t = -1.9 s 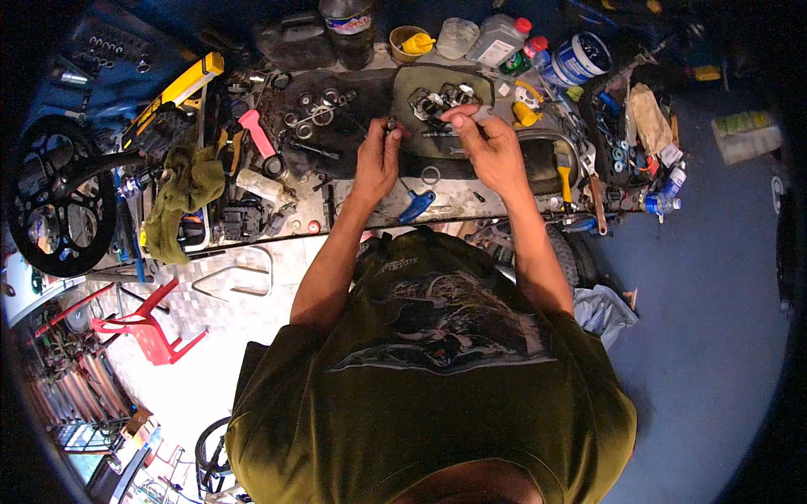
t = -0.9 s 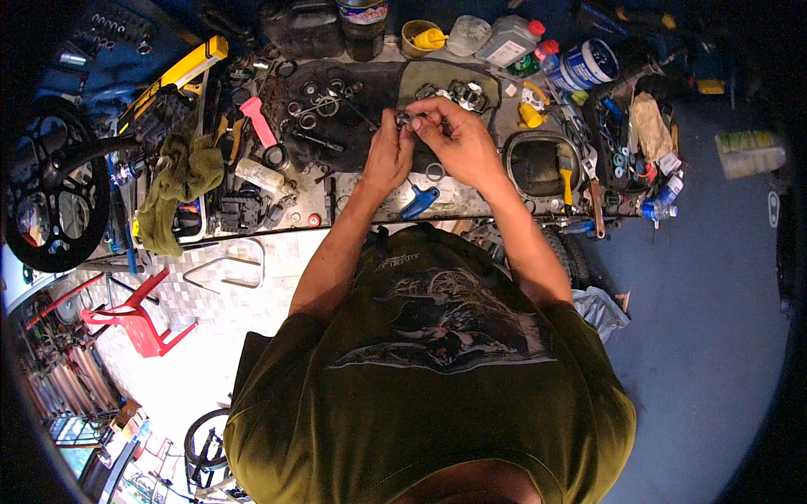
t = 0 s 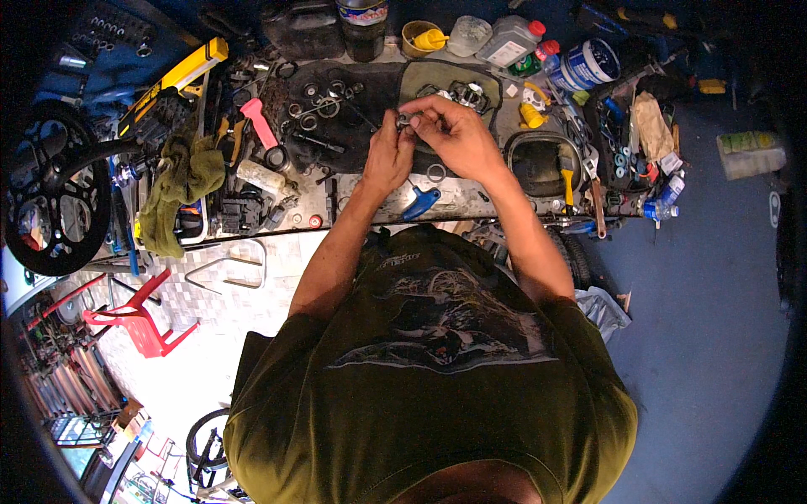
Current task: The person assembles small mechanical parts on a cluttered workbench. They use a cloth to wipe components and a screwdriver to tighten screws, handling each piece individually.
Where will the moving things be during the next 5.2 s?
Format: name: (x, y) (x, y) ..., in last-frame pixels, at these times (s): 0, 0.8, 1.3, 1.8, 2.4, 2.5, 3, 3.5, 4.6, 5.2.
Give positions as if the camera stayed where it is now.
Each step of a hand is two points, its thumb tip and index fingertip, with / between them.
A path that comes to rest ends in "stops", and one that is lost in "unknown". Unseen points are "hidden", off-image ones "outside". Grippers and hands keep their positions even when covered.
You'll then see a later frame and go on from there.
small silver open-end wrench: (414, 120) (393, 156) (427, 190) (431, 167) (425, 167) (426, 169) (429, 160) (412, 161) (411, 128) (416, 112)
dark metal pedal spindle: (401, 122) (386, 158) (401, 199) (412, 186) (414, 189) (417, 192) (420, 186) (409, 188) (388, 141) (400, 121)
left hand: (409, 128)/(402, 121) (416, 147)/(392, 152) (428, 202)/(424, 179) (429, 197)/(421, 184) (437, 197)/(414, 200) (440, 199)/(413, 204) (447, 197)/(423, 206) (447, 210)/(405, 217) (412, 150)/(403, 158) (416, 118)/(412, 121)
right hand: (414, 126)/(408, 111) (399, 164)/(408, 152) (433, 205)/(425, 175) (430, 153)/(415, 113) (399, 135)/(389, 130) (396, 143)/(385, 135) (397, 124)/(383, 124) (419, 150)/(405, 141) (422, 135)/(419, 119) (427, 116)/(420, 105)

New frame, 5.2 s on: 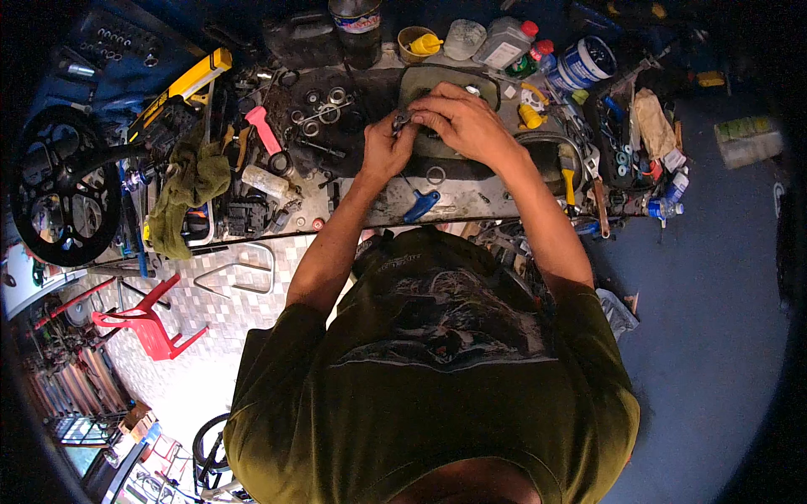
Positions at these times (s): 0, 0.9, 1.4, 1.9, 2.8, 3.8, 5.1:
small silver open-end wrench: (411, 115) (405, 124) (394, 150) (427, 108) (405, 126) (407, 116) (425, 132)
right hand: (422, 119)/(415, 108) (415, 131)/(420, 121) (393, 139)/(386, 140) (430, 122)/(423, 102) (403, 131)/(411, 115) (406, 113)/(404, 111) (437, 157)/(432, 126)

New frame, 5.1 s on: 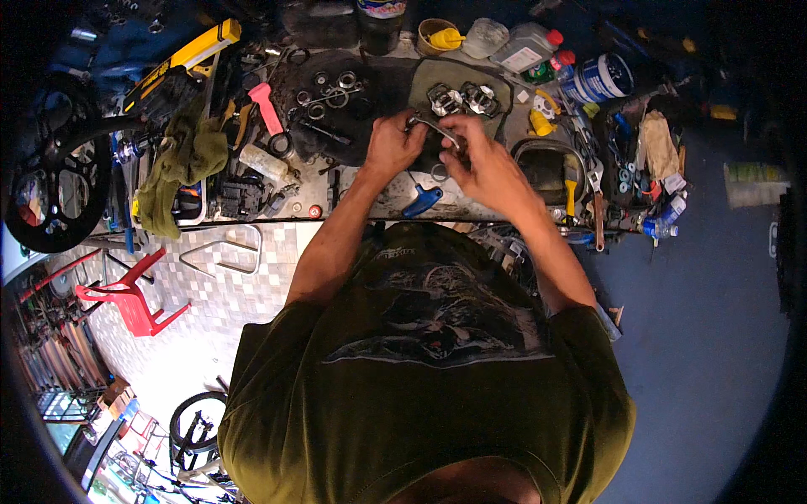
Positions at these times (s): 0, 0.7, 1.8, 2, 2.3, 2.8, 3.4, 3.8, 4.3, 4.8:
small silver open-end wrench: (439, 129) hidden (438, 123) (454, 111) (458, 90) (445, 95) (440, 107) (438, 109) (435, 139) (414, 151)
right hand: (448, 155)/(446, 124) (402, 74)/(396, 63) (445, 138)/(450, 131) (463, 119)/(458, 116) (459, 99)/(449, 99) (450, 90)/(451, 86) (448, 98)/(446, 89) (454, 94)/(450, 94) (445, 138)/(434, 142) (410, 159)/(400, 157)

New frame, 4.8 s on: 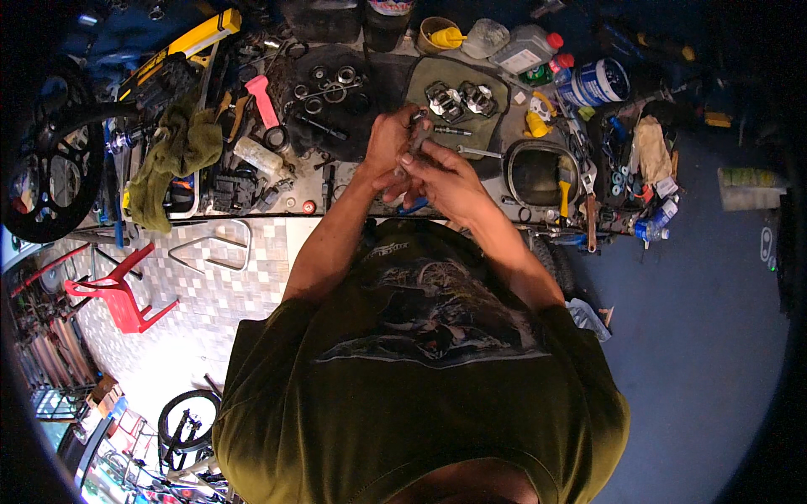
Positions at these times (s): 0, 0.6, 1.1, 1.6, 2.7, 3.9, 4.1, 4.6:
small silver open-end wrench: (412, 149) (442, 111) (430, 114) (430, 114) (430, 113) (443, 108) (440, 110) (436, 114)
right hand: (408, 156)/(398, 154) (443, 114)/(441, 99) (428, 124)/(427, 105) (426, 125)/(426, 105) (426, 124)/(426, 107) (441, 117)/(435, 98) (437, 119)/(433, 101) (434, 122)/(434, 103)

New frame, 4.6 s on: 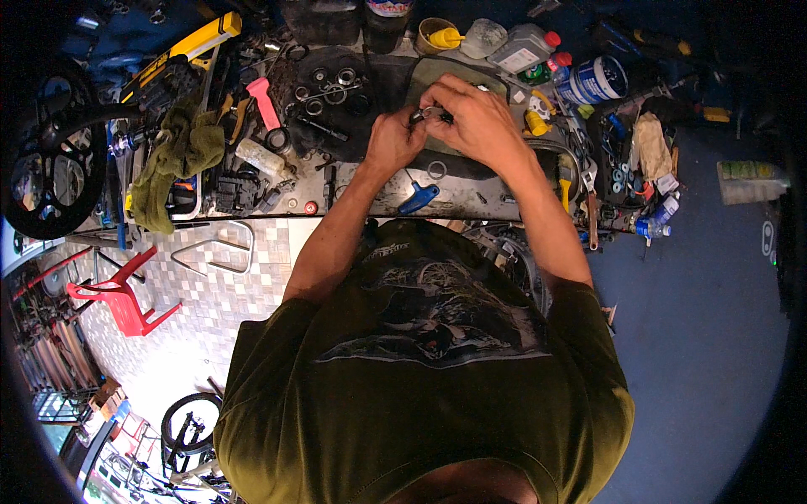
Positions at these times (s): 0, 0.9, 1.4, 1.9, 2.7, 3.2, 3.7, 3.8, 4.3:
small silver open-end wrench: (436, 113) (428, 114) (429, 112) (423, 118) (424, 100) (423, 112) (434, 113) (437, 114) (428, 111)

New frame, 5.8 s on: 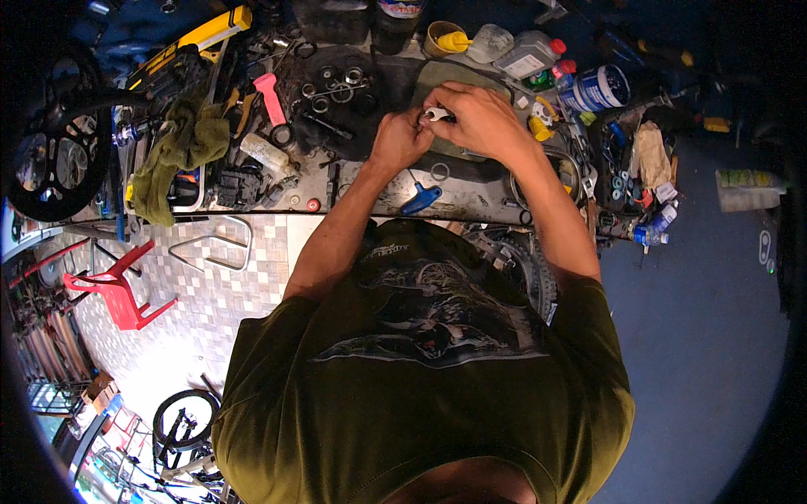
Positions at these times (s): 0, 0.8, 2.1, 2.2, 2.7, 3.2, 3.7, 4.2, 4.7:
small silver open-end wrench: (438, 113) (439, 111) (449, 105) (450, 106) (449, 115) (444, 122) (455, 113) (445, 117) (442, 115)
right hand: (436, 122)/(436, 105) (439, 123)/(442, 101) (448, 112)/(441, 92) (451, 111)/(445, 93) (451, 122)/(447, 102) (452, 126)/(445, 104) (459, 115)/(454, 122) (440, 118)/(440, 130) (437, 114)/(440, 129)

